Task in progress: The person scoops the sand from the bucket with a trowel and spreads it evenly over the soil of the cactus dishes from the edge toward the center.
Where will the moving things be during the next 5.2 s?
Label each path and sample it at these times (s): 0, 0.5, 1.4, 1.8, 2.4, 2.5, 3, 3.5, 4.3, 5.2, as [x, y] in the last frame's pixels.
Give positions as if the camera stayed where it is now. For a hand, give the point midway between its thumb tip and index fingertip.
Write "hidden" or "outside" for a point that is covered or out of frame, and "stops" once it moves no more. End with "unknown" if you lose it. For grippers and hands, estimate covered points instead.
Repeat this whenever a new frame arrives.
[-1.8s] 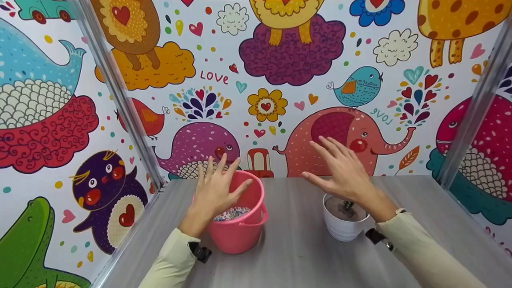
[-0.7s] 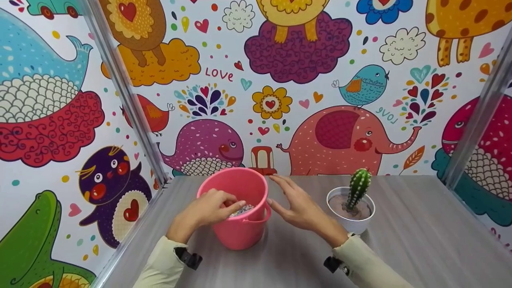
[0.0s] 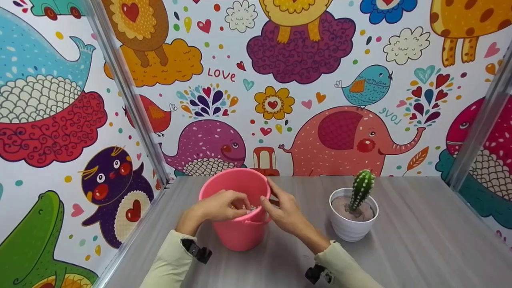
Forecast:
light blue trowel: hidden hidden [235, 202] [222, 201] [217, 203] [218, 206] [220, 208] [221, 210] [233, 208] [237, 199]
left hand: [249, 217] [260, 213] [240, 207] [227, 206] [216, 205] [215, 206] [221, 199] [218, 210] [225, 211] [225, 202]

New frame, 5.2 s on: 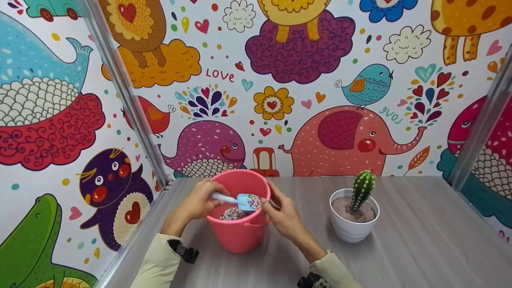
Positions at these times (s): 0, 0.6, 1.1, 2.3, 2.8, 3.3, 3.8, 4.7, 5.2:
light blue trowel: [237, 201] [232, 195] [231, 192] [257, 190] [273, 193] [286, 193] [301, 196] [317, 191] [317, 189]
left hand: [225, 204] [220, 200] [219, 198] [245, 195] [261, 198] [276, 199] [292, 200] [311, 195] [310, 193]
right hand: [263, 193] [263, 193] [263, 193] [295, 213] [331, 212] [373, 207] [364, 207] stops

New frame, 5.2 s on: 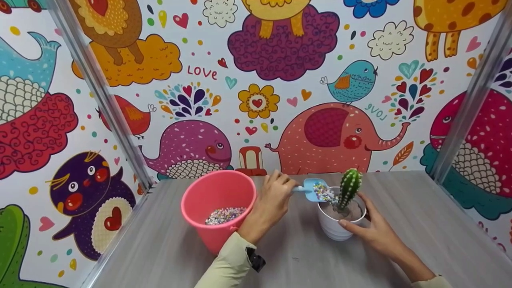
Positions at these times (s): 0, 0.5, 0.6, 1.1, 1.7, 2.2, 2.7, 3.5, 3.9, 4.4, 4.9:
light blue trowel: [305, 189] [305, 188] [305, 188] [304, 189] [306, 187] [307, 187] [302, 190] [277, 189] [261, 186] [238, 190] [225, 193]
left hand: [298, 192] [297, 192] [297, 192] [297, 193] [299, 193] [301, 193] [295, 195] [271, 196] [253, 194] [228, 198] [214, 202]

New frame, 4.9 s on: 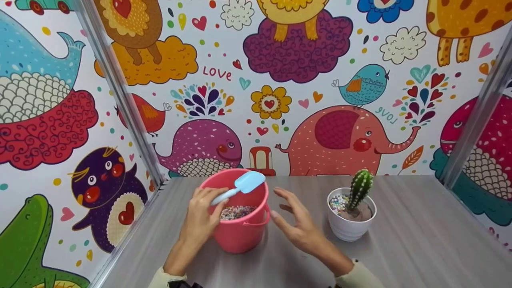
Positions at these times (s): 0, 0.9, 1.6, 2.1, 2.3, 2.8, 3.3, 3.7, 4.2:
light blue trowel: [238, 190] [225, 205] [226, 212] [226, 213] [226, 213] [225, 211] [231, 210] stops
left hand: [228, 198] [218, 210] [218, 206] [217, 207] [216, 211] [217, 212] [223, 211] stops
right hand: [272, 204] [259, 193] stops

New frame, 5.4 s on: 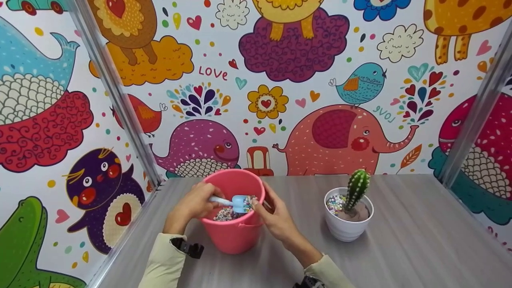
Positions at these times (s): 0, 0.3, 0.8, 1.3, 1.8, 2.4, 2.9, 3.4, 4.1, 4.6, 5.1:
light blue trowel: [232, 203] [231, 200] [229, 197] [226, 197] [226, 196] [226, 195] [233, 192] [251, 194] [272, 195] [286, 195] [297, 196]
left hand: [222, 208] [220, 205] [217, 204] [214, 204] [215, 204] [215, 203] [222, 200] [237, 200] [262, 202] [276, 201] [289, 201]
right hand: [256, 194] [256, 194] [257, 194] [256, 195] [258, 196] [273, 212] [302, 218] [351, 212] [367, 202] [357, 208] [356, 209]

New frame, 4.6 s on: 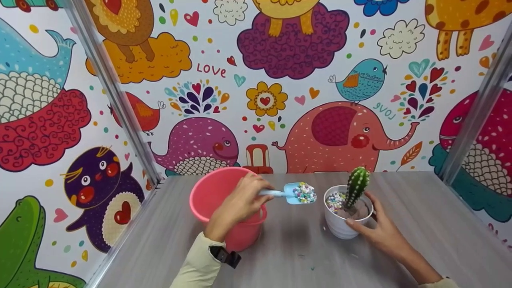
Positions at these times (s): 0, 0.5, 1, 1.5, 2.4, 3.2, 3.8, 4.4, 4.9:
light blue trowel: [285, 194] [297, 194] [302, 194] [305, 193] [305, 196] stops
left hand: [275, 199] [289, 199] [295, 199] [298, 197] [299, 200] [300, 202] stops

